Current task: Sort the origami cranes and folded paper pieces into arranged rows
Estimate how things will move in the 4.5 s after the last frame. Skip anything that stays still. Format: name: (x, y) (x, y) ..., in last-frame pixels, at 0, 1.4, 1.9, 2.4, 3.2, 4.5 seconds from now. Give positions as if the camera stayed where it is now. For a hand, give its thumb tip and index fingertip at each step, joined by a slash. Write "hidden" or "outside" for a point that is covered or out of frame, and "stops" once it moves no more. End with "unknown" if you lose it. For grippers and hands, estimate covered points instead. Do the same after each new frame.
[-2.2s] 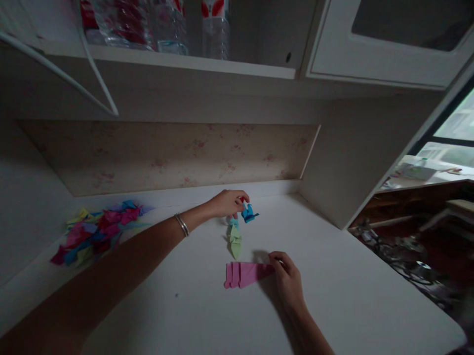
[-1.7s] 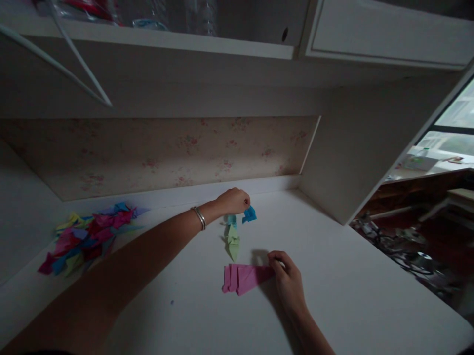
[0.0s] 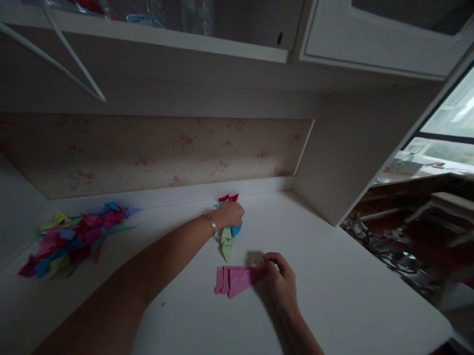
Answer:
magenta origami crane: hidden hidden (69, 239) (90, 270) (109, 334) (236, 247)
left hand: (238, 221)/(238, 218) (123, 327)/(102, 350) unknown
right hand: (267, 260)/(263, 260) (87, 276)/(88, 278) (69, 255)/(73, 244) (100, 274)/(109, 265) (125, 330)/(115, 316) (242, 244)/(237, 247)

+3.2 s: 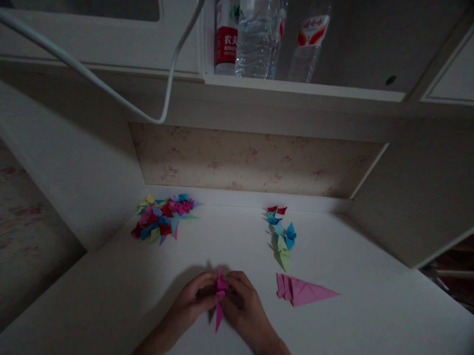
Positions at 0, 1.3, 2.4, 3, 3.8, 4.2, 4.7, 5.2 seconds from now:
magenta origami crane: (220, 295) (301, 257) (297, 257) stops
light blue folded paper triangle: hidden hidden hidden hidden (173, 220) (177, 225) (184, 235) (229, 268)
left hand: (222, 296)/(223, 280) (219, 286)/(217, 288) (218, 284)/(217, 288) (213, 282)/(213, 285) (168, 234)/(168, 238) unknown
right hand: (223, 298)/(217, 283) (307, 256)/(300, 258) (317, 257)/(312, 247) (245, 298)/(240, 304) (243, 303)/(241, 308) (243, 304)/(241, 308) (243, 305)/(241, 312) (244, 279)/(235, 273)

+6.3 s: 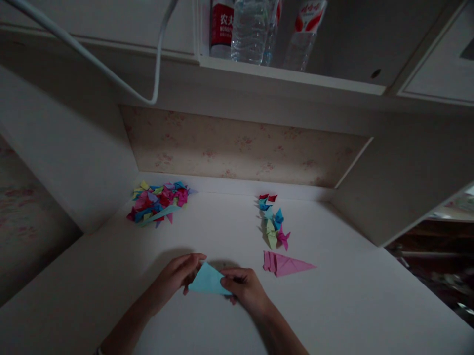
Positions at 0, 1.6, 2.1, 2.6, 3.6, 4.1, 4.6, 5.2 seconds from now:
light blue folded paper triangle: (209, 281) (304, 269) (301, 265) (302, 266) (292, 264) stops
light blue folded paper triangle: (163, 213) (163, 213) (163, 213) (163, 213) (163, 213) (163, 213) (170, 216) (233, 242)
left hand: (199, 260)/(206, 259) (293, 258)/(295, 259) (288, 254)/(288, 255) (290, 254)/(288, 255) (209, 246)/(202, 260) (201, 251)/(198, 258) (203, 251)/(208, 256) (206, 247)/(199, 259)
right hand: (221, 281)/(216, 279) (229, 275)/(224, 277) unknown

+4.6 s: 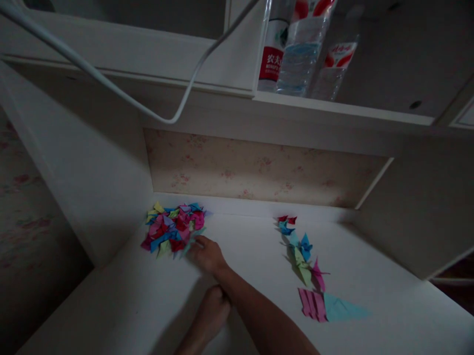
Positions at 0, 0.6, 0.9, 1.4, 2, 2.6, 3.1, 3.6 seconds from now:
light blue folded paper triangle: (190, 246) (267, 281) (304, 303) (361, 305) (351, 308) (346, 311) stops
left hand: (234, 293)/(239, 299) (238, 288)/(231, 304) (240, 290)/(231, 306) (245, 293)/(234, 308) (244, 293)/(233, 308) (243, 294)/(233, 310) (243, 296)/(235, 314) (242, 298)/(237, 317)
right hand: (193, 245)/(191, 242) (275, 306)/(272, 281) (322, 326)/(305, 311) (399, 319)/(381, 315) (372, 308)/(372, 314) (363, 304)/(353, 301) (346, 305)/(341, 310) (246, 317)/(244, 329)

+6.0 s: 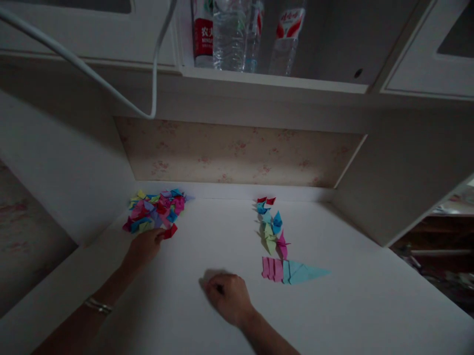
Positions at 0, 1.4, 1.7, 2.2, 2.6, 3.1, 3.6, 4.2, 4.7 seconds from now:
red origami boat: (168, 233) (271, 202) stops
blue origami boat: hidden hidden hidden hidden (170, 215) (170, 215) (169, 214) (196, 216) (283, 205)
left hand: (163, 235)/(167, 233) (268, 201)/(266, 201) (265, 198)/(264, 201) (217, 240)/(219, 242) (195, 255)/(200, 256) (192, 255)/(196, 256) (195, 249)/(201, 249) (194, 251)/(197, 253) (195, 249)/(197, 253)

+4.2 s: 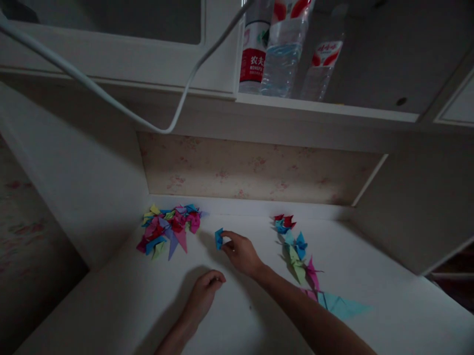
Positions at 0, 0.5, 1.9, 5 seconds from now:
blue origami boat: (219, 239) (307, 226) (300, 219) (320, 226)
left hand: (220, 281)/(223, 283) (221, 278)/(223, 282) (216, 281)/(219, 285) (154, 253)/(154, 249)
right hand: (225, 248)/(219, 236) (315, 226)/(303, 216) (311, 220)/(305, 214) (266, 309)/(269, 327)

